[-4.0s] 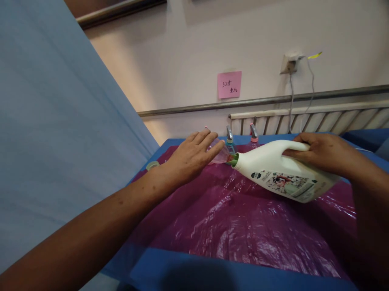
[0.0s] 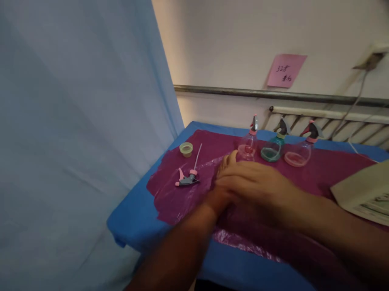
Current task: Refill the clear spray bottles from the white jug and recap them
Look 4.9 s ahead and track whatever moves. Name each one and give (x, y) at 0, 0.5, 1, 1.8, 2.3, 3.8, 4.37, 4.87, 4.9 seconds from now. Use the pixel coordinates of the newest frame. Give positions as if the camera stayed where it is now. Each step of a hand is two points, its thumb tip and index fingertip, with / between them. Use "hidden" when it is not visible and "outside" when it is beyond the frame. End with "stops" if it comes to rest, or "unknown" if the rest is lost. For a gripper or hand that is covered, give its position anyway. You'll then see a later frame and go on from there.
clear pink spray bottle: hidden (245, 163) (253, 162) (281, 162) (304, 163) (282, 160) (283, 166) stops
grey and pink spray head: (188, 179) (217, 150) (255, 113) (266, 138) (273, 135) (275, 138) (274, 149) (276, 148) (278, 147)

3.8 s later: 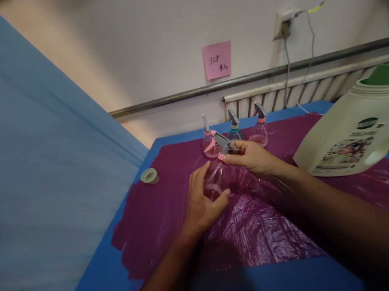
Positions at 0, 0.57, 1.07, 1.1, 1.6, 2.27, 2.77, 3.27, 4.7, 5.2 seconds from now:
clear pink spray bottle: (216, 181) (222, 183) (224, 185) (224, 184) (224, 185) (219, 183) (211, 187) hidden (176, 160) (176, 160)
grey and pink spray head: (220, 144) (223, 155) (221, 156) (221, 156) (223, 156) (218, 156) (206, 163) hidden (162, 142) (162, 142)
clear pink spray bottle: (208, 145) (208, 145) (208, 145) (208, 145) (208, 145) (208, 145) (208, 145) (208, 145) hidden (239, 177)
grey and pink spray head: (206, 124) (206, 124) (206, 124) (206, 124) (206, 124) (206, 124) (206, 124) (206, 124) (206, 124) (225, 146)
left hand: (224, 190)/(210, 163) (224, 191)/(220, 164) (230, 196)/(219, 162) (230, 196)/(218, 162) (228, 197)/(219, 162) (226, 192)/(215, 163) (221, 185)/(211, 173) unknown
right hand: (219, 159)/(219, 154) (220, 169)/(226, 164) (218, 170)/(224, 163) (219, 168)/(222, 161) (223, 169)/(213, 155) (217, 169)/(221, 164) (209, 178)/(212, 167) (228, 189)/(224, 176) (233, 168)/(229, 166) (232, 160)/(238, 155)

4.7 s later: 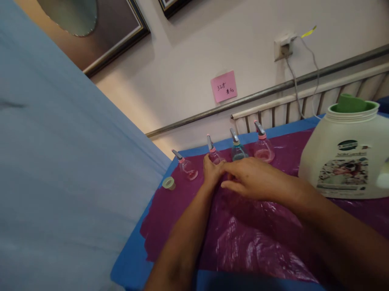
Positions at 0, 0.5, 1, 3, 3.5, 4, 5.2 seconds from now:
grey and pink spray head: (210, 144) (227, 161) (228, 164) (227, 163) (227, 136) (201, 208) (170, 223)
right hand: (225, 182)/(223, 180) (226, 174)/(232, 170) (222, 179)/(230, 178) (224, 177)/(221, 156) (221, 155)/(220, 129) (208, 202)/(192, 197) (180, 227)/(182, 211)

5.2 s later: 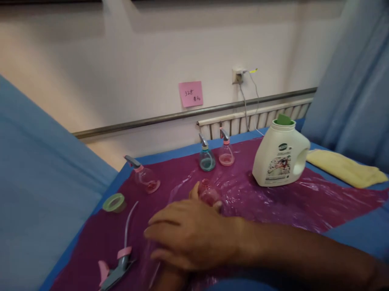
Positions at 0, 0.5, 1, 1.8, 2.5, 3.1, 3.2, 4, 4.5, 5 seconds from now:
white jug with green spout: (280, 156) (280, 156) (275, 157) (284, 142) (265, 165) (263, 165) stops
clear pink spray bottle: (208, 194) (206, 199) (203, 196) (201, 204) (193, 201) (196, 188) (197, 188) (200, 185) (202, 180) (203, 177)
left hand: (215, 198)/(200, 182) (214, 204)/(194, 183) (209, 199)/(190, 184) (209, 211)/(189, 185) (201, 211)/(180, 184) (199, 203)/(191, 174) (199, 202)/(192, 173) (198, 198)/(198, 170) (194, 194)/(201, 167) (189, 194)/(205, 164)
right hand: (146, 264)/(146, 240) (296, 145)/(313, 128) (289, 154)/(289, 154) (297, 128)/(298, 131) (265, 147)/(270, 147) (263, 148)/(267, 149) (263, 148)/(267, 150) (261, 149)/(267, 149) stops

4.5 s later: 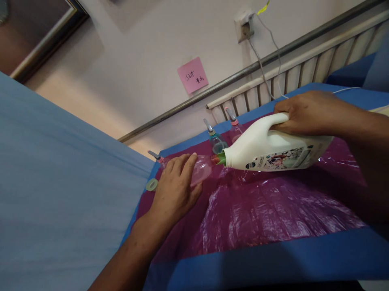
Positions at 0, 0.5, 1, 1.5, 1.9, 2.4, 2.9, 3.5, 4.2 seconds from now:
white jug with green spout: (274, 146) (274, 147) (272, 147) (272, 147) (272, 146) (272, 146) (273, 146) (274, 145) (278, 137)
clear pink spray bottle: (202, 169) (202, 166) (204, 164) (205, 162) (206, 161) (206, 159) (211, 152) (212, 150) (204, 146)
left hand: (197, 181)/(198, 157) (192, 181)/(202, 154) (192, 176)/(202, 151) (190, 173)/(203, 148) (191, 169)/(204, 146) (190, 165)/(207, 144) (196, 155)/(217, 141) (196, 153)/(218, 139) (189, 153)/(204, 129)
right hand: (270, 128)/(280, 125) (269, 128)/(278, 126) (268, 129)/(278, 127) (269, 128)/(278, 126) (269, 129)/(278, 126) (268, 128)/(277, 125) (269, 127)/(278, 124) (269, 127)/(280, 124) (277, 120)/(284, 118)

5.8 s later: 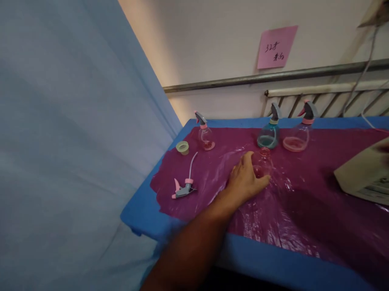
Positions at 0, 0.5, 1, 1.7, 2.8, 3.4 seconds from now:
grey and pink spray head: (184, 189) (179, 192) (246, 93) (268, 129) (264, 136) (266, 139)

